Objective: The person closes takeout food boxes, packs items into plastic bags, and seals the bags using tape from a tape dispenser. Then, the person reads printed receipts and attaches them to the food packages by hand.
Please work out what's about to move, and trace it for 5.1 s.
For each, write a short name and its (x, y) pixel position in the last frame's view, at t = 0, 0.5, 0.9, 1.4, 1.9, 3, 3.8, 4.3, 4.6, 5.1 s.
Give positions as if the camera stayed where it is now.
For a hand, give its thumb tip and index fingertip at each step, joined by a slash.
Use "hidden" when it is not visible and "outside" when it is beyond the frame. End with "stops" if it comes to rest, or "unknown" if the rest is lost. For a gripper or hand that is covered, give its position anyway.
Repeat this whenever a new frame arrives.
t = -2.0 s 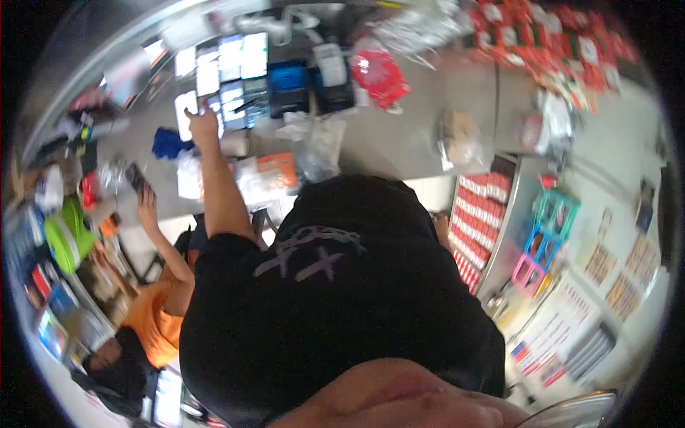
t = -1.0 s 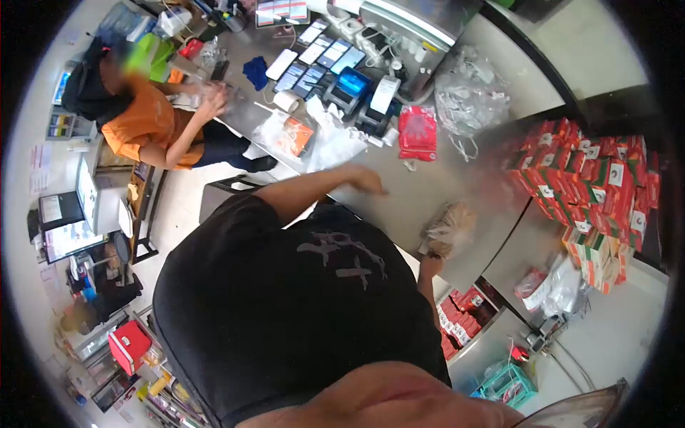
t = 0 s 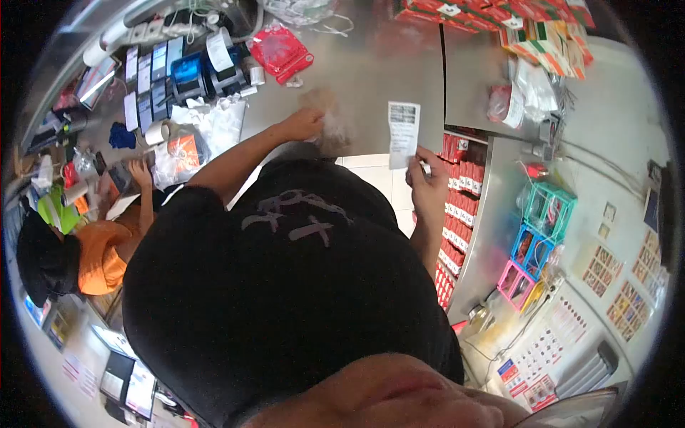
clear plastic bag with brown food box: (327, 120) (301, 119) (282, 119) stops
short order slip with black header: (402, 134) (298, 88) (266, 81) (225, 76) (254, 73) (409, 144) hidden hidden hidden hidden
white receipt with pink edge marks: hidden hidden (68, 74) (97, 48) (69, 77) (203, 46) (237, 187) (428, 149) (374, 184) (313, 248)
left hand: (322, 124)/(319, 122) (280, 85)/(296, 74) (173, 46)/(176, 45) (119, 36)/(108, 45) (111, 60)/(103, 40) (196, 44)/(200, 34) (233, 174)/(245, 160) (400, 140)/(405, 125) (360, 175)/(359, 163) (312, 245)/(303, 236)
right hand: (410, 161)/(411, 151) (328, 115)/(327, 100) (268, 92)/(271, 98) (223, 86)/(228, 88) (252, 82)/(259, 75) (408, 132)/(402, 120) (391, 150)/(380, 164) (488, 170)/(489, 167) (509, 166)/(513, 165) (509, 157)/(516, 161)

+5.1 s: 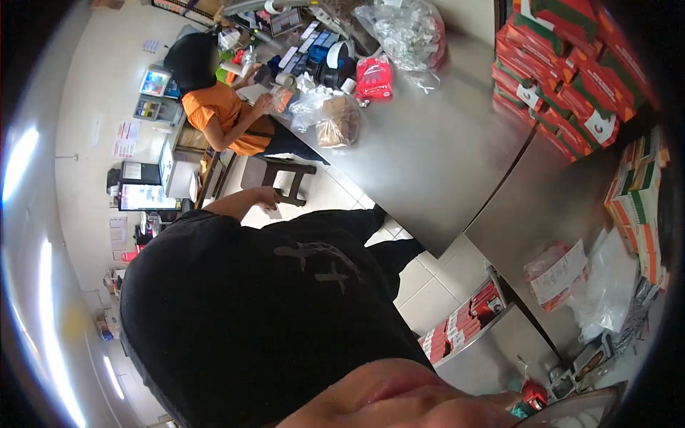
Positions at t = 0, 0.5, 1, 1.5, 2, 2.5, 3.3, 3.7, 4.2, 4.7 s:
white receipt with pink edge marks: (272, 212) hidden hidden hidden hidden hidden hidden (237, 103) (343, 163) (360, 165)
red tape dispenser: (533, 393) (533, 393) (529, 400) (479, 409) (436, 327) (449, 206) (373, 115) (393, 131) stops
bagged red food box with receipt attached: (557, 275) (557, 275) (557, 275) (557, 275) (476, 176) (248, 104) (269, 110) (266, 104) stops
left hand: (273, 210)/(279, 204) (287, 190)/(292, 181) (391, 203)/(392, 200) (577, 296)/(580, 283) (452, 171)/(465, 168) (230, 98)/(236, 91) (267, 104)/(268, 97) (235, 90)/(239, 87) (353, 152)/(377, 135) (365, 151)/(383, 139)
right hand: (519, 352)/(524, 365) (532, 349)/(532, 362) (526, 398)/(510, 404) (463, 420)/(463, 419) (418, 354)/(427, 351) (431, 241)/(437, 246) (361, 124)/(367, 123) (376, 140)/(392, 137) (386, 146)/(385, 147) (391, 163)/(398, 166)

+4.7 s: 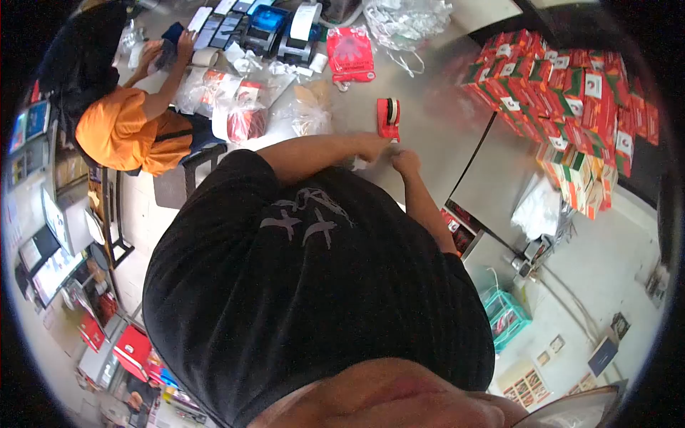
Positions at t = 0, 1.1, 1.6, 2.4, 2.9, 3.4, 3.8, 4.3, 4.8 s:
white receipt with pink edge marks: (364, 163) (321, 113) (321, 119) (320, 104) (324, 103) (324, 103) (326, 99) (321, 104) (323, 117)
left hand: (374, 150)/(388, 134) (311, 124)/(311, 104) (306, 122)/(311, 102) (327, 131)/(342, 123) (366, 152)/(383, 147) (366, 143)/(370, 140) (320, 110)/(338, 100) (312, 107)/(332, 95) (304, 121)/(329, 108)
right hand: (388, 153)/(393, 154) (335, 119)/(340, 115) (314, 91)/(318, 85) (390, 137)/(397, 133) (392, 145)/(392, 149) (381, 153)/(383, 153) (350, 150)/(352, 152) (346, 134)/(346, 137) (325, 131)/(325, 131)

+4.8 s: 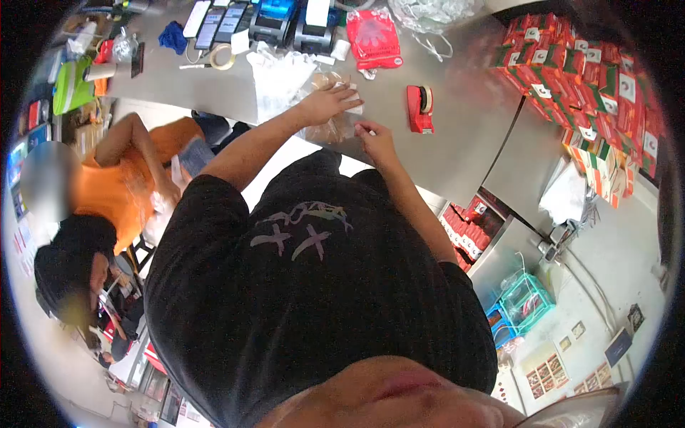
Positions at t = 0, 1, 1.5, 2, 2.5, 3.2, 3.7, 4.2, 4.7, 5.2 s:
clear plastic bag with brown food box: (330, 111) (329, 111) (375, 107) stops
white receipt with pink edge marks: (353, 110) (342, 111) (388, 115) (406, 111) stops
long printed order receipt: (318, 12) (318, 12) (318, 12) (318, 12) (318, 12) outside (317, 76) (417, 159) (493, 317) (472, 339)
left hand: (332, 116)/(359, 101) (327, 121)/(318, 95) (367, 117)/(364, 89) (286, 1)/outside outside (317, 23)/(317, 19) (313, 72)/(302, 66) (400, 120)/(394, 99) (507, 351)/(506, 338) (482, 354)/(482, 345)
right hand: (358, 126)/(357, 126) (338, 132)/(344, 126) (373, 134)/(377, 136) outside outside (318, 71)/(319, 49) (338, 79)/(336, 72) (469, 225)/(466, 213) (477, 338)/(483, 328) (476, 357)/(479, 351)

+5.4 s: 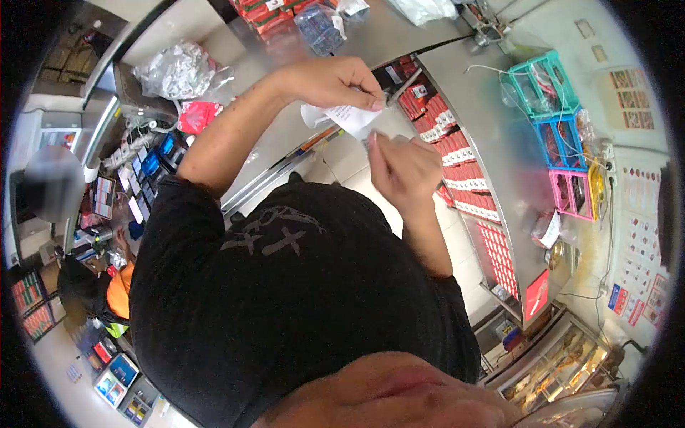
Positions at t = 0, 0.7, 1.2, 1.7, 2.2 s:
long printed order receipt: (345, 117) (211, 79) (188, 86) (212, 108) (349, 228)
curled receipt piece with black header: hidden (230, 143) (194, 156) (240, 197) (376, 227)
left hand: (378, 111)/(366, 116) (186, 64)/(197, 43) (174, 58)/(187, 48) (193, 86)/(217, 66) (352, 215)/(371, 212)
right hand: (372, 146)/(381, 141) (233, 110)/(233, 123) (203, 122)/(199, 135) (243, 166)/(244, 173) (373, 237)/(386, 222)

